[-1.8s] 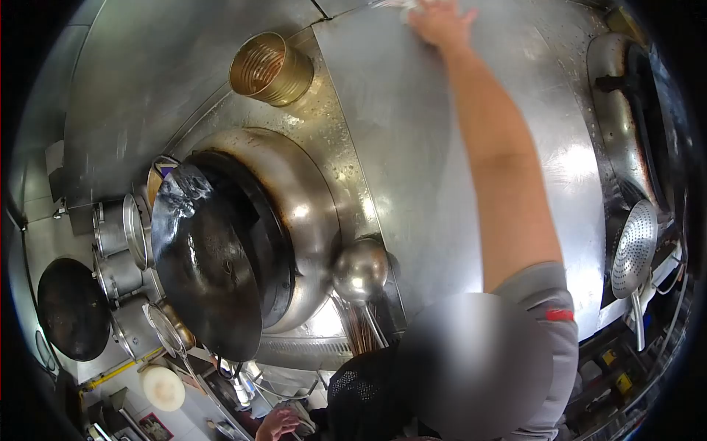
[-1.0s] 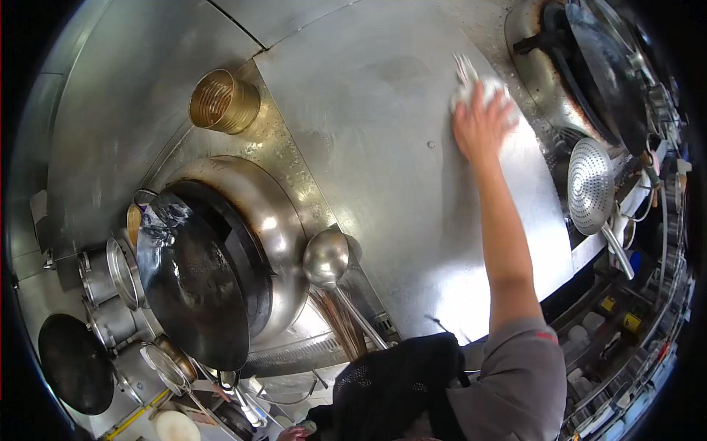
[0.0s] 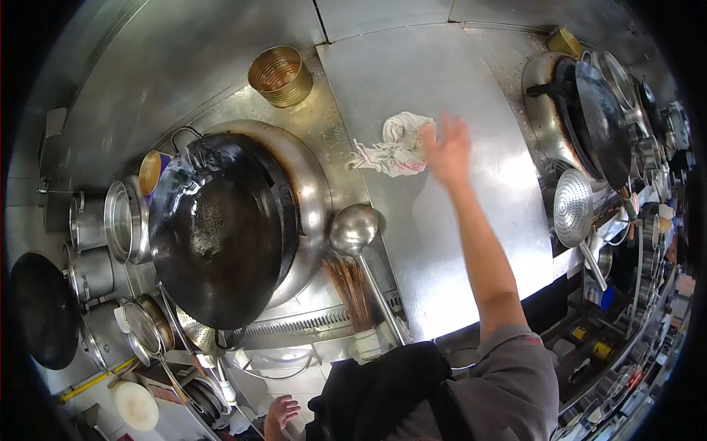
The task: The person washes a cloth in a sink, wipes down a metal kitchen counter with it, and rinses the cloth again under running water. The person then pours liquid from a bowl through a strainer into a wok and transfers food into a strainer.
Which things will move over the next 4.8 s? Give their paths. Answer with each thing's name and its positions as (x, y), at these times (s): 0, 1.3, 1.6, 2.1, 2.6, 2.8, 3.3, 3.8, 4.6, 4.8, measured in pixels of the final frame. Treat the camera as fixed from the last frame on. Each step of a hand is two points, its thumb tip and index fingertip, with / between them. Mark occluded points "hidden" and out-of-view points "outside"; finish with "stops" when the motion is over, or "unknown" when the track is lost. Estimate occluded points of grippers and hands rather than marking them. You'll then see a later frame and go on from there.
white cleaning cloth: (402, 146) (465, 64) (404, 109) (459, 134) (524, 234) (450, 273) (529, 280) (428, 328) (431, 253) (409, 240)
left hand: (288, 401)/(291, 398) (291, 398)/(288, 394) (288, 391)/(284, 387) (290, 395)/(286, 387) (280, 393)/(281, 386) (280, 390)/(281, 383) (283, 404)/(288, 401) (413, 359)/(419, 340) (394, 357)/(413, 344) (392, 355)/(412, 344)
right hand: (425, 131)/(448, 115) (456, 59)/(481, 57) (385, 122)/(409, 96) (445, 137)/(466, 121) (510, 237)/(534, 230) (436, 291)/(454, 264) (535, 277)/(534, 289) (432, 332)/(435, 334) (411, 262)/(420, 237) (385, 256)/(389, 231)

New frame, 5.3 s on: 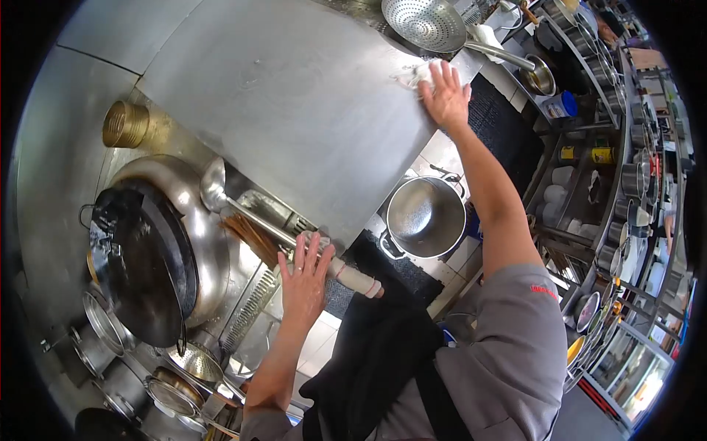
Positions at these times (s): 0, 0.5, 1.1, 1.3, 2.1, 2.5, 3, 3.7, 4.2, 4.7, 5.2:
white cleaning cloth: (429, 77) (466, 51) (382, 189) (373, 228) (228, 122) (198, 113) (195, 127) (273, 25) (325, 19) (295, 4) (147, 78)
left hand: (316, 277)/(330, 248) (318, 276)/(331, 242) (322, 291)/(337, 256) (320, 291)/(337, 257) (302, 275)/(291, 235) (287, 252)/(273, 233) (285, 256)/(274, 239) (288, 244)/(281, 225) (286, 242)/(280, 223) (278, 238)/(280, 214) (275, 231)/(276, 208)
right hand: (422, 84)/(434, 65) (455, 52)/(477, 52) (369, 192)/(380, 192) (367, 223)/(369, 224) (222, 145)/(215, 123) (199, 126)/(189, 118) (197, 145)/(187, 131) (267, 32)/(278, 15) (311, 23)/(334, 11) (289, 8)/outside (144, 90)/(142, 76)

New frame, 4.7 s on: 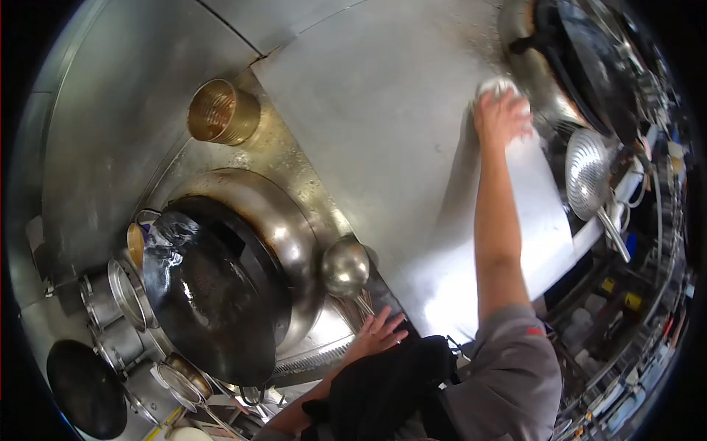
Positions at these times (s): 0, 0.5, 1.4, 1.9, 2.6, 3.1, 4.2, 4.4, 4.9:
white cleaning cloth: (497, 92) (275, 68) (413, 96) (563, 261) (553, 277) (459, 362) (515, 257) (423, 290) (425, 350)
left hand: (398, 352)/(405, 330) (399, 347)/(404, 324) (400, 348)/(403, 332) (406, 355)/(408, 340) (406, 356)/(407, 341) (398, 393)/(399, 385) (350, 416)/(349, 410) (334, 427)/(331, 422) outside
right hand: (490, 93)/(512, 90) (268, 84)/(268, 61) (409, 110)/(417, 84) (553, 258)/(572, 255) (548, 277)/(548, 276) (458, 360)/(453, 351) (498, 256)/(525, 240) (417, 304)/(414, 284) (409, 364)/(408, 328)

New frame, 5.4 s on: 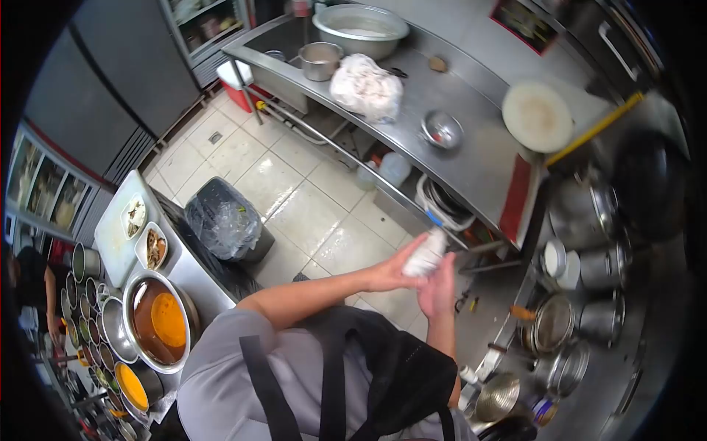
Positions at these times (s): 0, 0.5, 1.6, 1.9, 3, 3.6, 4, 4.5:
white cleaning cloth: (425, 255) (286, 75) (311, 15) (307, 19) (309, 12) (308, 15) (307, 15) (306, 21)
left hand: (421, 276)/(426, 245) (271, 64)/(283, 69) (308, 7)/(312, 13) (310, 6)/(313, 11) (310, 7)/(310, 8) (310, 10)/(312, 11) (310, 6)/(315, 7) (311, 15)/(314, 19)
right hand: (452, 255)/(433, 241) (382, 105)/(380, 104) (315, 13)/(320, 14) (313, 16)/(314, 19) (308, 14)/(309, 17) (314, 8)/(315, 10) (304, 14)/(309, 17) (303, 19)/(317, 20)

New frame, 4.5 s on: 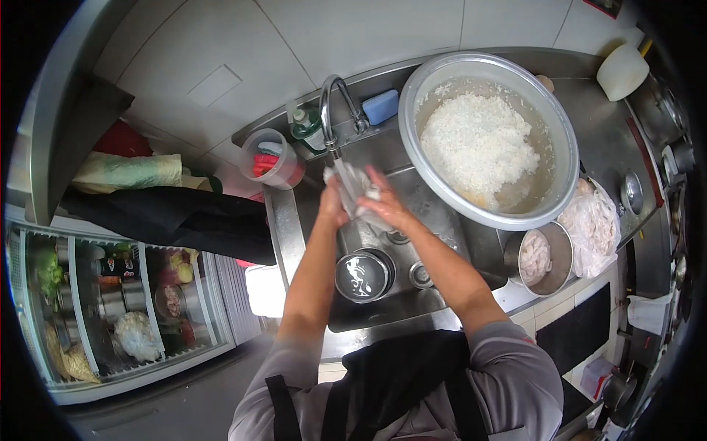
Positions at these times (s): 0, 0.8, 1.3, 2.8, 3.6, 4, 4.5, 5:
left hand: (335, 174)/(350, 172) (347, 182)/(360, 183) (305, 167)/(333, 163) (352, 188)/(345, 181) (334, 175)/(340, 175) (312, 175)/(326, 170) (360, 189)/(369, 187) (353, 205)/(351, 195)
right hand: (358, 204)/(366, 173) (366, 191)/(374, 186) (387, 209)/(391, 202) (349, 181)/(351, 172) (339, 196)/(338, 186) (381, 202)/(386, 186) (357, 189)/(366, 192) (371, 176)/(382, 168)

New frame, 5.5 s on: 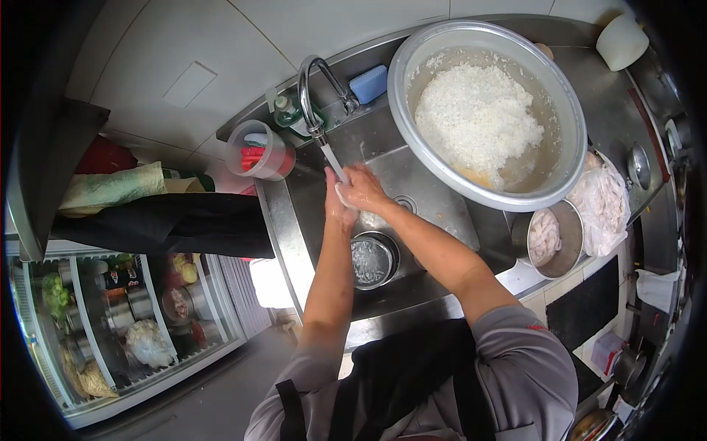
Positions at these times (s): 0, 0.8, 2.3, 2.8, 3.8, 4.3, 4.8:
white cleaning cloth: (346, 194) (359, 185) (359, 175) (349, 185) (350, 196) (357, 194) (363, 192)
left hand: (336, 166)/(357, 167) (351, 155)/(340, 151) (331, 167)/(345, 165) (335, 161)/(340, 166) (346, 167)/(339, 147) (349, 159)/(342, 145) (353, 166)/(352, 167)
right hand: (341, 187)/(343, 176) (359, 151)/(329, 172) (352, 183)/(366, 164) (351, 161)/(356, 148) (337, 178)/(334, 191) (336, 197)/(344, 173) (341, 118)/(344, 115)

